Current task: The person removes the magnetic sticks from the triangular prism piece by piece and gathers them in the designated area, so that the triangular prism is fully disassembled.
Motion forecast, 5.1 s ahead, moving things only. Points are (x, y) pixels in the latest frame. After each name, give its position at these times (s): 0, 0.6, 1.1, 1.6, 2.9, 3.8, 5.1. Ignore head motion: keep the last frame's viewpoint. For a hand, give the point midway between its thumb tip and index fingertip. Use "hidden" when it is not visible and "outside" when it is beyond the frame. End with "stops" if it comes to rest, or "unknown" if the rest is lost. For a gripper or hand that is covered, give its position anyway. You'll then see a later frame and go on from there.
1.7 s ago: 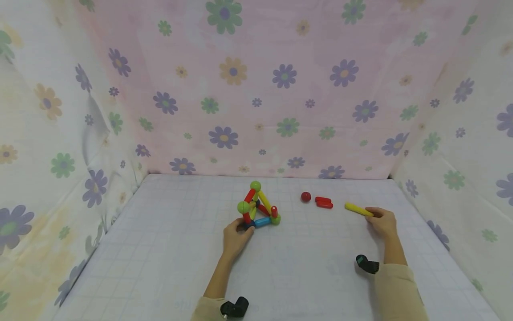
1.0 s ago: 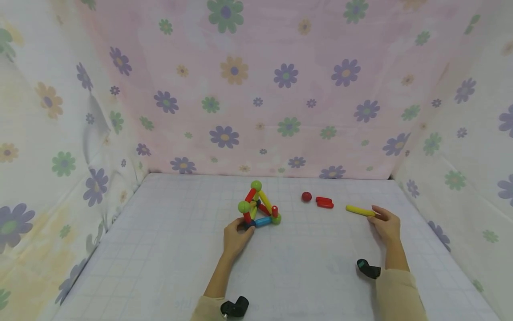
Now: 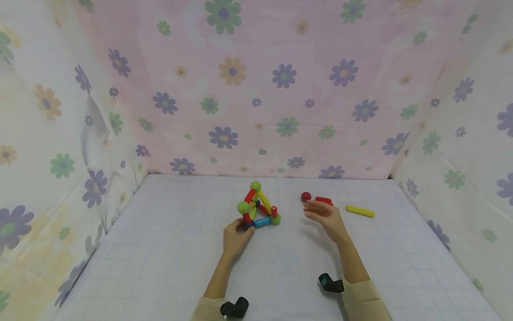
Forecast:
magnetic stick and ball structure: (258, 208) (258, 208) (257, 208) (257, 208) (253, 206) (245, 200) (245, 201)
short red magnetic stick: (274, 212) (274, 212) (274, 211) (277, 213) (282, 216) (264, 223) (273, 222)
long yellow magnetic stick: (265, 201) (265, 201) (265, 201) (265, 201) (263, 202) (254, 203) (255, 205)
short red magnetic stick: (250, 196) (250, 196) (250, 196) (250, 196) (247, 192) (244, 185) (244, 186)
right hand: (313, 209) (281, 207) (275, 209) (278, 211) (286, 217) (270, 225) (279, 223)

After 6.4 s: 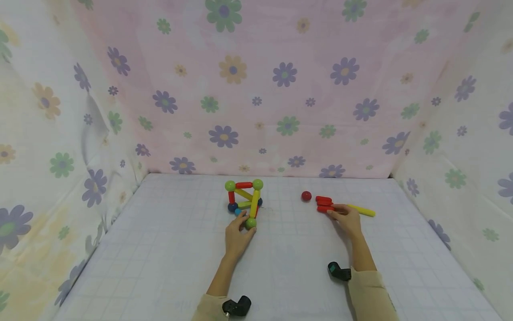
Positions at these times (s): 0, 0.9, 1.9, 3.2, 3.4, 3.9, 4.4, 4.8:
magnetic stick and ball structure: (245, 201) (246, 203) (256, 216) (261, 232) stops
green magnetic ball: (257, 185) (259, 186) (270, 200) (273, 207) stops
long yellow magnetic stick: (255, 204) (257, 206) (266, 221) (273, 232) stops
short red magnetic stick: (244, 185) (245, 187) (256, 199) (259, 212) stops
left hand: (257, 222) (260, 224) (269, 239) (263, 213) stops
right hand: (336, 208) (330, 204) (278, 203) (276, 209) stops

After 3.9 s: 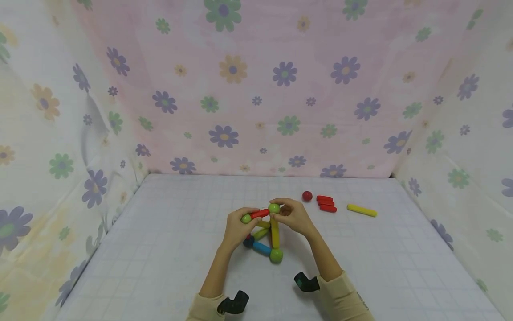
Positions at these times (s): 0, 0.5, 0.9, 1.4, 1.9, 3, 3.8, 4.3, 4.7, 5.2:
green magnetic ball: (274, 209) (274, 207) (273, 207) (278, 201) (294, 199) (302, 204) (297, 201) stops
right hand: (276, 210) (276, 208) (276, 207) (282, 201) (298, 198) (309, 205) (288, 209) (273, 218) (271, 218) (278, 219)

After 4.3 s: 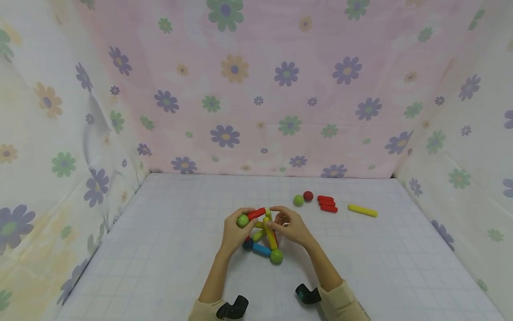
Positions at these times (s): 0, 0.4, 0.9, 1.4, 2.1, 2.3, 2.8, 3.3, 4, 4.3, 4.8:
magnetic stick and ball structure: (261, 235) (261, 235) (260, 235) (260, 235) (252, 222) (251, 220) (247, 212) stops
long yellow magnetic stick: (271, 234) (271, 234) (277, 234) (281, 233) (278, 224) (277, 223) (274, 219) (275, 223) (275, 228) (277, 224) (302, 214)
short red magnetic stick: (256, 213) (257, 213) (256, 213) (256, 213) (246, 201) (245, 199) (244, 192) stops
short light green magnetic stick: (269, 214) (269, 214) (269, 214) (269, 214) (259, 204) (257, 203) (257, 198) stops
left hand: (260, 216) (260, 216) (260, 216) (259, 214) (242, 206) (244, 211) (267, 228) stops
right hand: (274, 218) (272, 217) (279, 219) (285, 223) (285, 215) (285, 215) (283, 213) (285, 220) (283, 229) (285, 225) (311, 215)

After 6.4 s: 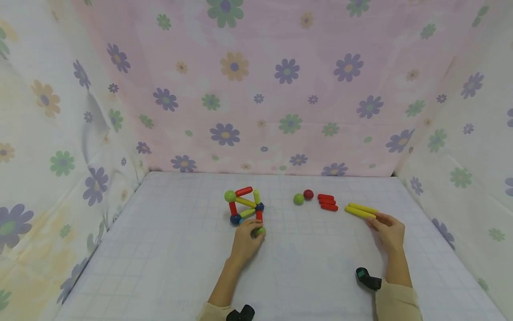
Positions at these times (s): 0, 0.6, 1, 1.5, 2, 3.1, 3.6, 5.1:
magnetic stick and ball structure: (247, 211) (247, 211) (247, 212) (247, 212) (249, 213) (259, 223) stops
short red magnetic stick: (244, 191) (244, 191) (244, 191) (244, 191) (245, 193) (257, 204) (258, 206) (329, 207)
left hand: (268, 230) (267, 229) (261, 219) (239, 186) (244, 195) (257, 206) (257, 206) (252, 208)
right hand: (378, 217) (378, 213) (363, 206) (332, 199) (293, 199) (265, 205) (264, 207) (337, 206)

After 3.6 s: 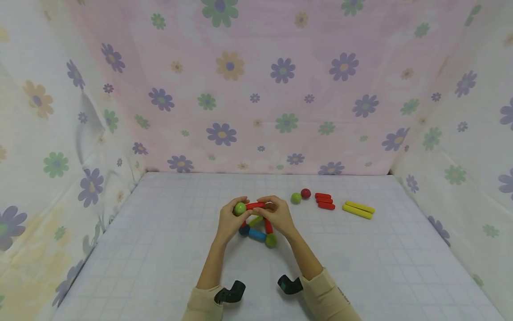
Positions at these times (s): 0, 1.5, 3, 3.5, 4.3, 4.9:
short red magnetic stick: (255, 206) (326, 205) hidden (325, 209) stops
short light green magnetic stick: (257, 198) (257, 198) (257, 198) (257, 198) (266, 202) (276, 210)
right hand: (261, 206) (334, 205) (314, 203) (273, 200) (271, 202) (284, 211)

